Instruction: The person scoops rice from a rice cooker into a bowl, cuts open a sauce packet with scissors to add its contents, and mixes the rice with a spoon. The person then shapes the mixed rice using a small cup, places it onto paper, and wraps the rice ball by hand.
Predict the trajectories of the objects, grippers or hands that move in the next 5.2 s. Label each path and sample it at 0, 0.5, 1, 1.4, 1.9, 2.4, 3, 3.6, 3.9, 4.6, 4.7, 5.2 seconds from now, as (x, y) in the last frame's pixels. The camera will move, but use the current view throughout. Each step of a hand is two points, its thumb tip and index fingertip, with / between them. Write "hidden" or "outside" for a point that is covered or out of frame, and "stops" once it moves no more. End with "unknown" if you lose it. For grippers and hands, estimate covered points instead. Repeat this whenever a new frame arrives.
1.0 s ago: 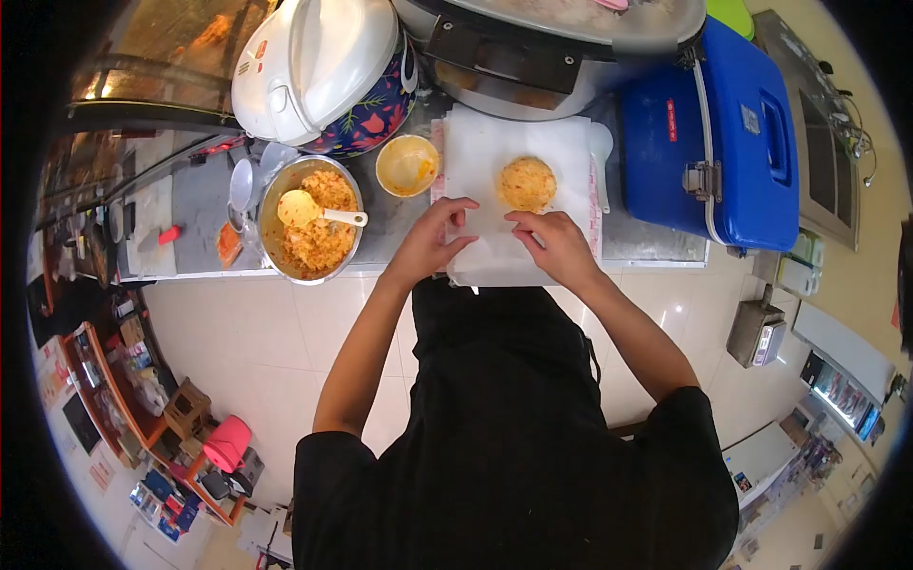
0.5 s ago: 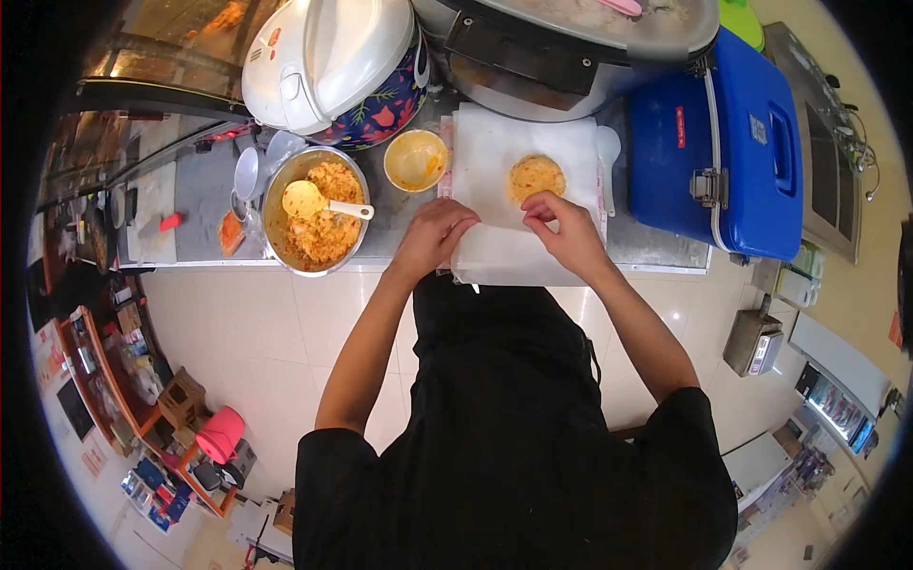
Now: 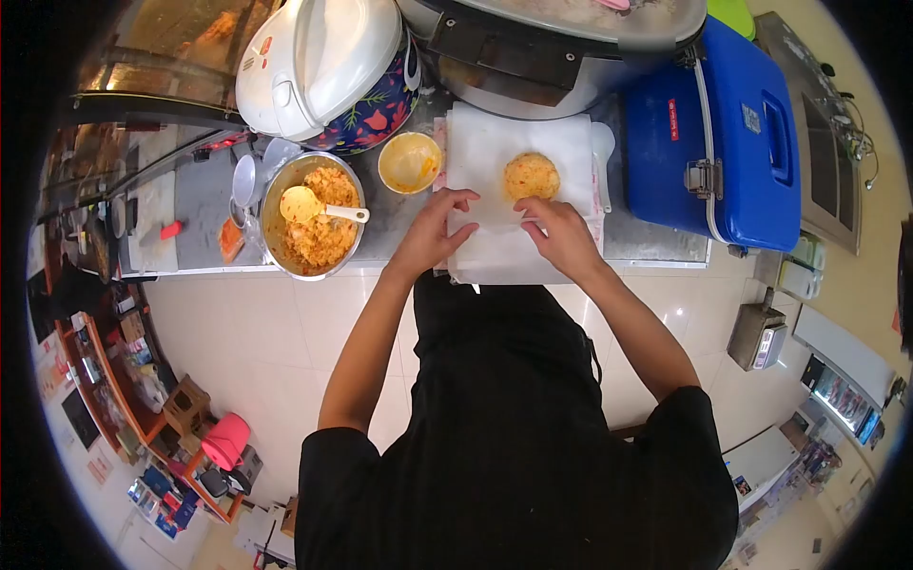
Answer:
white wrapping paper sheet: (518, 174) (519, 177) (518, 206) (516, 191) (521, 189) (520, 184) (514, 178) (521, 178) (523, 175) (521, 187) (521, 188) (527, 199)
orange rice ball: (531, 180) (531, 180) (526, 215) (527, 179) (527, 179) (527, 179) (527, 179) (527, 179) (527, 179) hidden hidden hidden
left hand: (470, 223)/(473, 206) (464, 225)/(472, 216) (452, 236)/(460, 232) (462, 231)/(461, 215) (541, 264)/(552, 228) (538, 260)/(548, 224) (538, 253)/(547, 217) unknown
right hand: (526, 224)/(522, 208) (571, 238)/(564, 219) (577, 255)/(570, 244) (578, 209)/(568, 210) (607, 224)/(589, 239) (605, 186)/(590, 195) (564, 151)/(570, 128) (570, 156)/(563, 132) (583, 156)/(581, 132) (572, 189)/(551, 176) (574, 200)/(550, 184) (558, 239)/(547, 211)

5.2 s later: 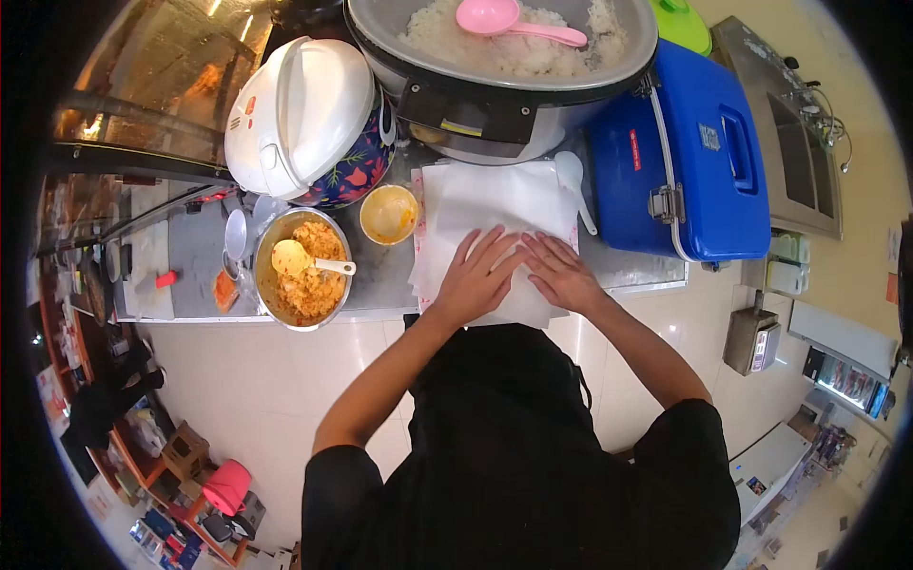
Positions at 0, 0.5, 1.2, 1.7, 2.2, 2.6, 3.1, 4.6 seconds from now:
white wrapping paper sheet: (502, 242) (503, 241) (513, 239) (515, 235) (514, 237) (514, 241) (521, 245) (250, 426)
left hand: (509, 275)/(520, 249) (462, 263)/(474, 243) (478, 253)/(482, 247) (481, 238)/(484, 225) (485, 233)/(482, 224) (479, 236)/(476, 227) (493, 243)/(493, 233) (231, 390)/(239, 389)
right hand: (535, 277)/(522, 252) (527, 285)/(531, 265) (549, 264)/(546, 256) (550, 248)/(551, 236) (548, 240)/(554, 230) (553, 250)/(557, 245) (550, 248)/(555, 238) (249, 439)/(239, 435)

